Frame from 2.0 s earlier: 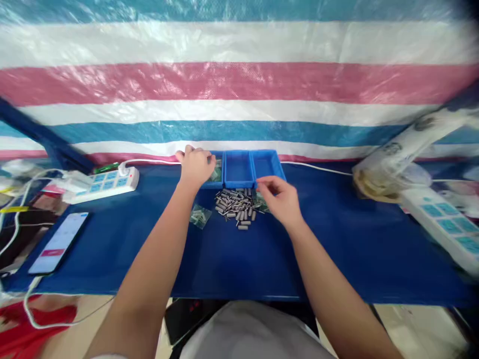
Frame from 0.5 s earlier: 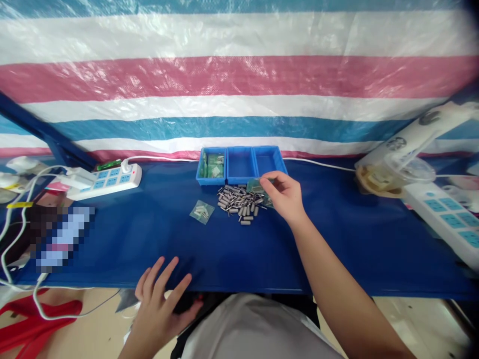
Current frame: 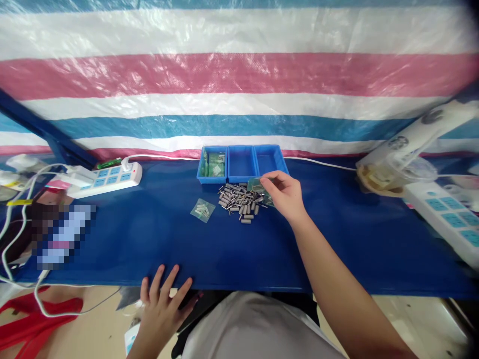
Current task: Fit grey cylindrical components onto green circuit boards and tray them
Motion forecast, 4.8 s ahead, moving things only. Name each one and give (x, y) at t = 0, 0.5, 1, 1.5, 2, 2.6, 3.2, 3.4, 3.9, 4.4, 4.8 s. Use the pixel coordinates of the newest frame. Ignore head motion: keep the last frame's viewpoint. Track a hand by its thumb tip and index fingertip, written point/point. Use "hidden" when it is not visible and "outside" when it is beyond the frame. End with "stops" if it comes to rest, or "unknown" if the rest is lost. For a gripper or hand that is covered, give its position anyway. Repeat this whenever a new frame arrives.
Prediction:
small green bagged circuit board: (255, 184) (255, 186) (245, 192) (237, 196) (237, 193) (236, 184) (236, 186) (238, 186) (239, 194) (236, 192) (236, 186)
left hand: (193, 290)/(191, 278) (191, 286)/(190, 261) (242, 189)/(242, 185) (233, 190)/(230, 190) (230, 190)/(228, 190) (230, 191)/(224, 188) (230, 190)/(230, 187) (225, 187)/(230, 185) (232, 193)/(228, 180) (229, 190)/(229, 189) (226, 188)/(229, 187)
right hand: (261, 179)/(262, 181) (261, 179)/(261, 182) (248, 189)/(245, 188) (242, 193)/(241, 189) (243, 192)/(243, 191) (242, 194)/(242, 194) (245, 190)/(243, 187) (249, 186)/(244, 184) (245, 191)/(250, 184) (244, 190)/(244, 189) (245, 190)/(244, 185)

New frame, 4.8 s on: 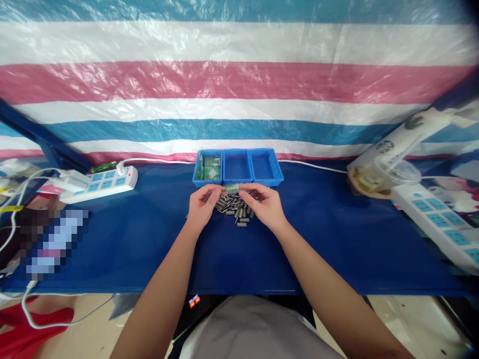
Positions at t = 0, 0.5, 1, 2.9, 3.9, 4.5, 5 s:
small green bagged circuit board: (231, 188) (233, 186) (232, 197) (212, 162) stops
left hand: (222, 191)/(224, 190) (228, 197)/(224, 199) (227, 194)/(228, 189) (149, 302)/(151, 303) (167, 301)/(164, 295) (178, 308)/(186, 297) (184, 311)/(193, 301)

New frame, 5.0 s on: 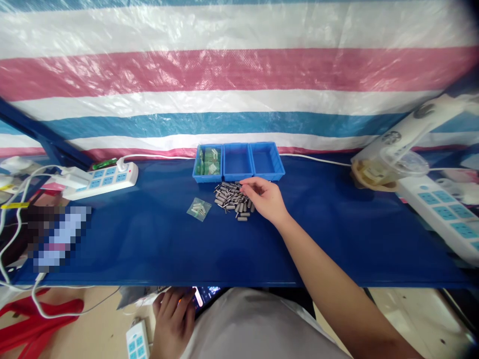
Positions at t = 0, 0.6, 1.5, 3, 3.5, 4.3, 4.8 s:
small green bagged circuit board: (198, 208) (202, 209) (228, 199) (221, 200) (225, 200) (231, 190) (230, 189)
left hand: (187, 302)/(196, 292) (204, 211)/(203, 203) (223, 200)/(219, 200) (215, 205)/(214, 203) (218, 203)/(217, 200) (226, 190)/(222, 187) (223, 188)/(223, 186)
right hand: (243, 186)/(240, 184) (243, 187)/(239, 184) (233, 198)/(232, 193) (230, 203)/(235, 198) (231, 198)/(232, 198) (237, 191)/(239, 185) (237, 192)/(238, 191)

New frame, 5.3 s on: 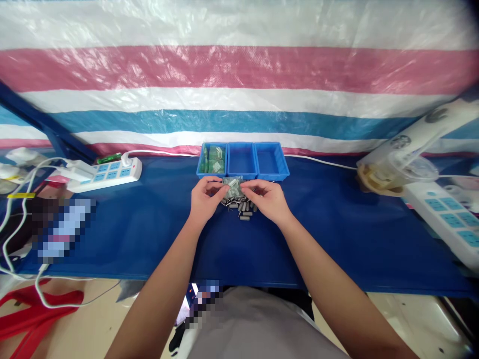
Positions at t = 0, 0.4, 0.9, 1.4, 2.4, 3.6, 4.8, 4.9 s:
small green bagged circuit board: (234, 186) (214, 143) (217, 154) stops
left hand: (228, 188)/(221, 183) (207, 143)/(206, 142) (213, 148)/(212, 150) (179, 249)/(176, 244) (178, 283)/(177, 288) (233, 184)/(240, 184) (218, 186)/(225, 185) (217, 186)/(224, 185)
right hand: (242, 190)/(240, 187) (246, 185)/(244, 184) (246, 187)/(243, 185) (247, 185)/(244, 183) (252, 180)/(250, 180) (274, 191)/(276, 190) (265, 201)/(265, 184) (266, 197)/(265, 185)

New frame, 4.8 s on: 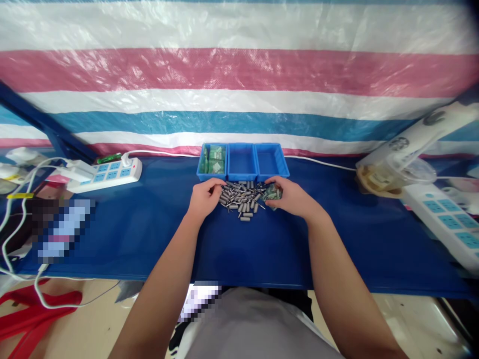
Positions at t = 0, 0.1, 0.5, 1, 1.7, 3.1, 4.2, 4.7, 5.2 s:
small green bagged circuit board: (273, 194) (273, 194) (255, 192) (237, 199) (234, 192) (235, 184) stops
left hand: (218, 186)/(225, 186) (218, 186)/(224, 185) (231, 191)/(233, 186) (235, 193)/(234, 193) (228, 187)/(227, 187) (225, 185)/(223, 182) (227, 187)/(227, 184) stops
right hand: (266, 201)/(265, 185) (266, 198)/(265, 185) (255, 186)/(258, 179) (237, 196)/(238, 190) (241, 190)/(242, 189) (240, 195)/(241, 195) (243, 189)/(243, 189) stops

